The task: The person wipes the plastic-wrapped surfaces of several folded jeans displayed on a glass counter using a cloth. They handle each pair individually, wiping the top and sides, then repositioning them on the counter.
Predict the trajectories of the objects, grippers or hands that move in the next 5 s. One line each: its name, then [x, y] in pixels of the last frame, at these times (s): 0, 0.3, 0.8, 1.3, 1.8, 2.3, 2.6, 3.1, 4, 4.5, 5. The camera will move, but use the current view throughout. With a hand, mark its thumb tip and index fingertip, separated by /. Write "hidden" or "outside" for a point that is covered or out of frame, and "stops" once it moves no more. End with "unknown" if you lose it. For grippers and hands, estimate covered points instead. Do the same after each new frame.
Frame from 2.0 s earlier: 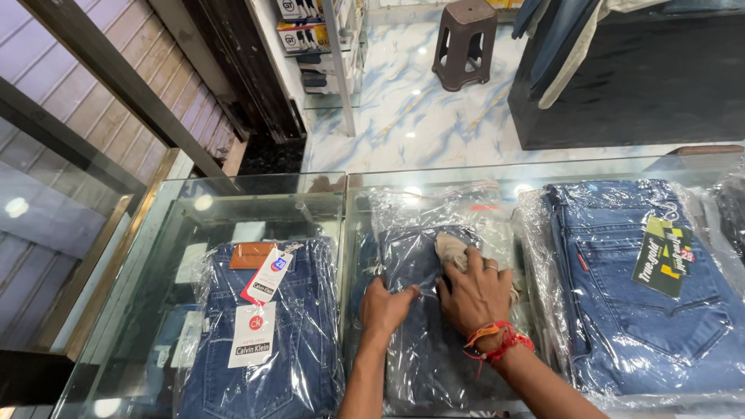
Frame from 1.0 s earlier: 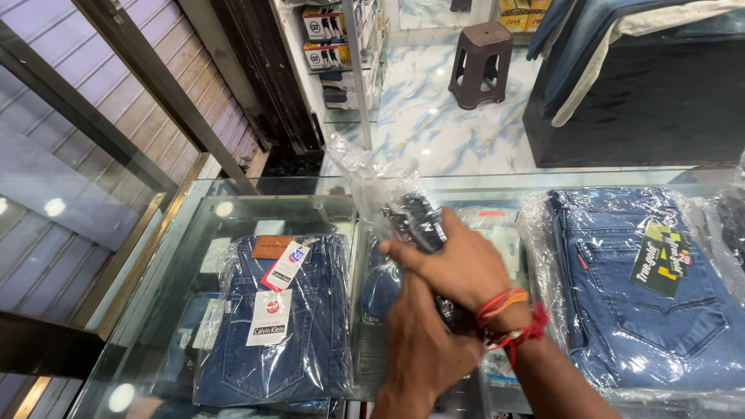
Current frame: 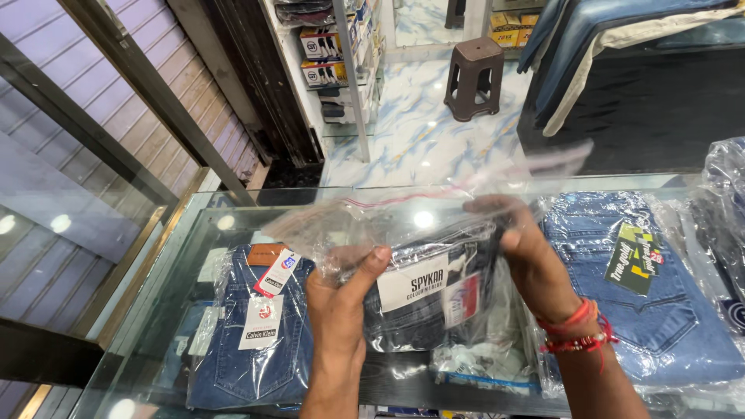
dark grey Spykar jeans in clear bag: [428, 297] [432, 303] [433, 324] [418, 328] [412, 299] [299, 312] [269, 324] [267, 314] [262, 306] [260, 312] [260, 312]
left hand: [382, 257]/[377, 252] [372, 258]/[374, 244] [333, 260]/[359, 288] [329, 277]/[322, 255] [369, 275]/[346, 265] [249, 252]/[220, 268] [227, 264]/[203, 285] [232, 268]/[209, 286] [272, 299]/[240, 283] [477, 327]/[465, 290] [597, 338]/[565, 297]
right hand: [497, 226]/[481, 204] [509, 215]/[488, 224] [505, 257]/[497, 232] [459, 310]/[461, 277] [449, 231]/[463, 223] [318, 232]/[353, 237] [285, 247]/[321, 250] [274, 251]/[309, 254] [283, 297]/[289, 270] [473, 332]/[476, 291] [621, 384]/[593, 303]

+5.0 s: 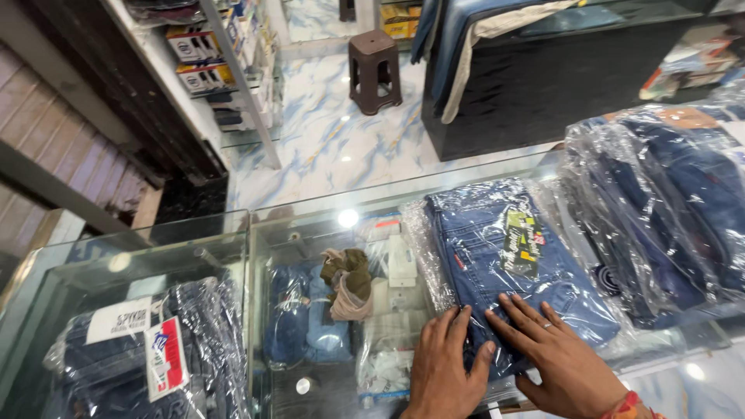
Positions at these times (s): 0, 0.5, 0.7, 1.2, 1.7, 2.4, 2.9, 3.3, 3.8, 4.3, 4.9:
blue jeans with green tag in clear bag: [514, 274] [475, 292] [428, 306] [363, 334] [355, 342] [355, 341] [339, 345] [339, 348] [339, 338] [332, 327] [341, 333]
olive and beige cloth: [347, 283] [347, 283] hidden hidden hidden hidden hidden hidden [323, 269] [293, 352] [298, 373]
left hand: [491, 347]/[460, 307] [425, 323]/[401, 330] [376, 344]/[365, 344] [308, 372]/[279, 367] [304, 396]/[276, 362] outside/[360, 357] outside/[330, 364] outside/[324, 368] outside/[320, 362] outside/[327, 370] outside/[325, 370]
right hand: [519, 383]/[486, 307] [447, 390]/[433, 349] [376, 417]/[372, 376] outside/[309, 402] [335, 369]/[327, 350] [343, 290]/[373, 273] [321, 294]/[334, 284] [356, 267]/[338, 283] [318, 291]/[310, 281] outside [280, 361]/[293, 341]

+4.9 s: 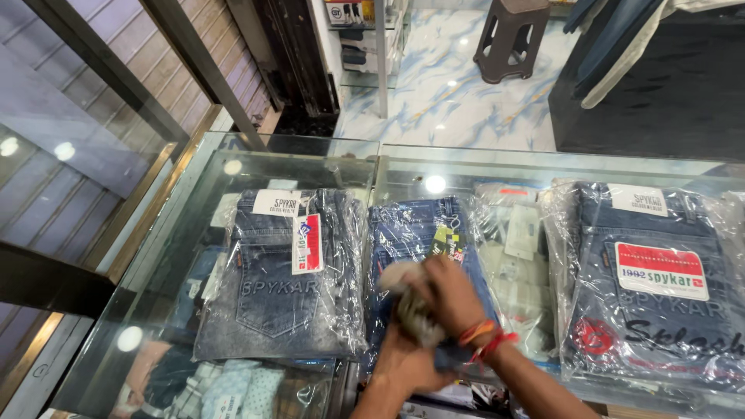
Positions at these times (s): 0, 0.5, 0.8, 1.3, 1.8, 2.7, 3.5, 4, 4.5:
olive and beige cloth: [412, 303] [405, 251] [406, 216] [412, 181] [417, 201] [393, 252] [422, 253] [392, 277] [441, 247]
left hand: [460, 364]/[444, 306] [435, 336]/[394, 289] [434, 337]/[398, 284] [440, 343]/[396, 283] [443, 349]/[385, 283] [443, 354]/[369, 284] [442, 357]/[365, 288] [441, 358]/[365, 289] [419, 291]/[388, 286]
right hand: [410, 285]/[418, 272] [414, 263]/[401, 235] [409, 238]/[406, 209] [409, 203]/[413, 175] [419, 222]/[416, 196] [412, 255]/[393, 233] [440, 269]/[425, 259] [414, 267]/[397, 249] [429, 249]/[451, 234]

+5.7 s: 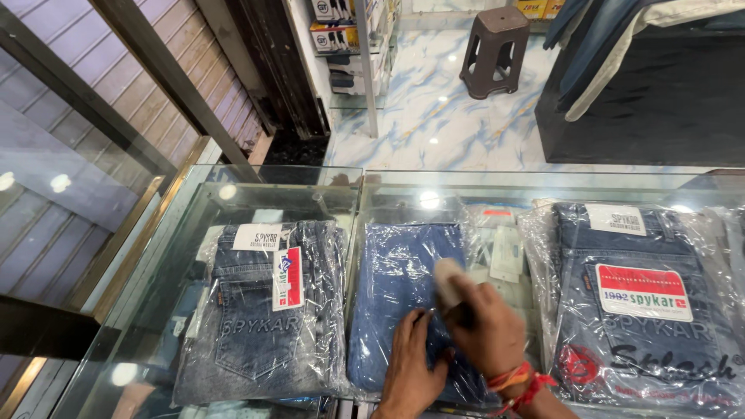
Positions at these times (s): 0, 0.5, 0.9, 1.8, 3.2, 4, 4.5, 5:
blue jeans with green tag in clear bag: [417, 312] [421, 310] [419, 304] [422, 309] [423, 307] [431, 308] [429, 312] [433, 315]
olive and beige cloth: [452, 289] [383, 288] [376, 264] [411, 215] [393, 311] [480, 266] [464, 279] [464, 279]
left hand: [445, 355]/[424, 315] [434, 383]/[361, 315] [432, 374]/[358, 318] [443, 374]/[361, 302] [439, 368]/[371, 287] [418, 296]/[363, 267] [423, 296]/[362, 272] [441, 316]/[414, 283]
right hand: [445, 312]/[451, 279] [409, 300]/[388, 284] [394, 286]/[379, 264] [424, 229]/[422, 211] [422, 311]/[407, 285] [485, 281]/[496, 254] [423, 294]/[431, 269] [386, 280]/[437, 266]

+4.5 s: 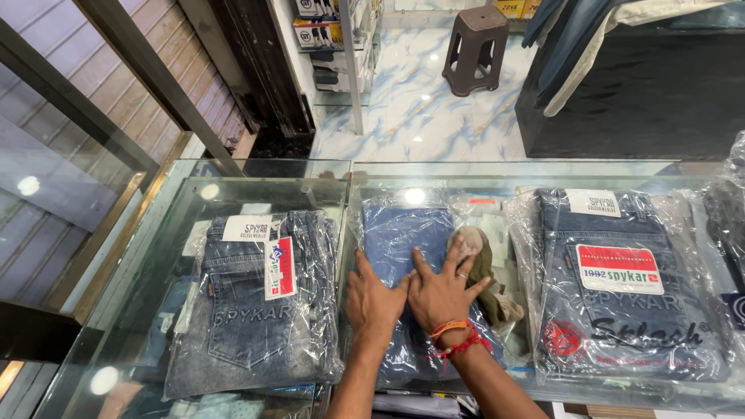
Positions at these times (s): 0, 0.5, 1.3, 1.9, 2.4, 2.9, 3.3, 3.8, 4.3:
blue jeans with green tag in clear bag: [417, 291] [421, 289] [455, 292] [449, 292] [457, 308] [446, 316] [437, 315] [393, 332] [268, 297]
left hand: [411, 276]/[352, 255] [429, 290]/[403, 261] [412, 273]/[376, 263] [410, 285]/[399, 270] [365, 269]/[385, 284] [332, 254]/[357, 269] [336, 279]/[356, 264] [340, 274]/[290, 263] [220, 210]/[178, 224]
right hand: [411, 274]/[418, 251] [377, 255]/[424, 245] [478, 247]/[466, 233] [530, 243]/[503, 218] [535, 215]/[513, 210] [517, 269]/[516, 240] [481, 300]/[481, 270] [432, 240]/[432, 230] [280, 204]/[306, 216]

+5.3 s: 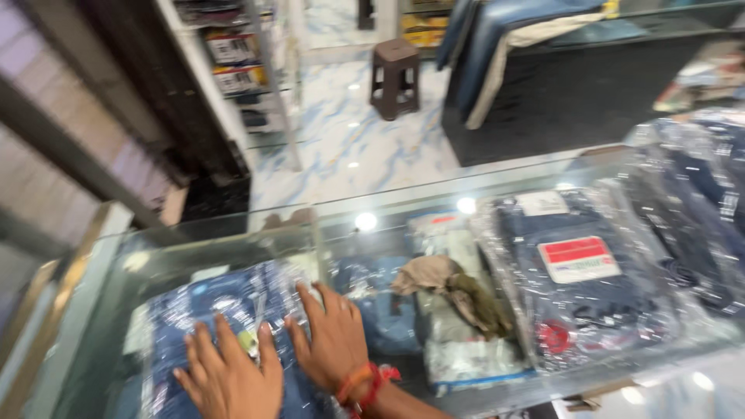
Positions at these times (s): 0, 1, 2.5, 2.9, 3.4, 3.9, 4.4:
blue jeans with green tag in clear bag: [227, 355] [225, 378] stops
dark Spykar jeans in Splash bag: [580, 274] [579, 267] [421, 335] [424, 332] [415, 332] [408, 335] [408, 338]
left hand: [269, 333]/[223, 323] [582, 329]/[559, 302] [394, 357]/[342, 336] [446, 374]/[428, 328] [475, 411]/[446, 339] [478, 417]/[435, 333] [479, 415]/[434, 332]
right hand: [293, 324]/[305, 286] [591, 359]/[563, 291] outside/[403, 384] [439, 328]/[450, 297] [476, 295]/[480, 278] [439, 303]/[433, 305] [448, 295]/[448, 296]

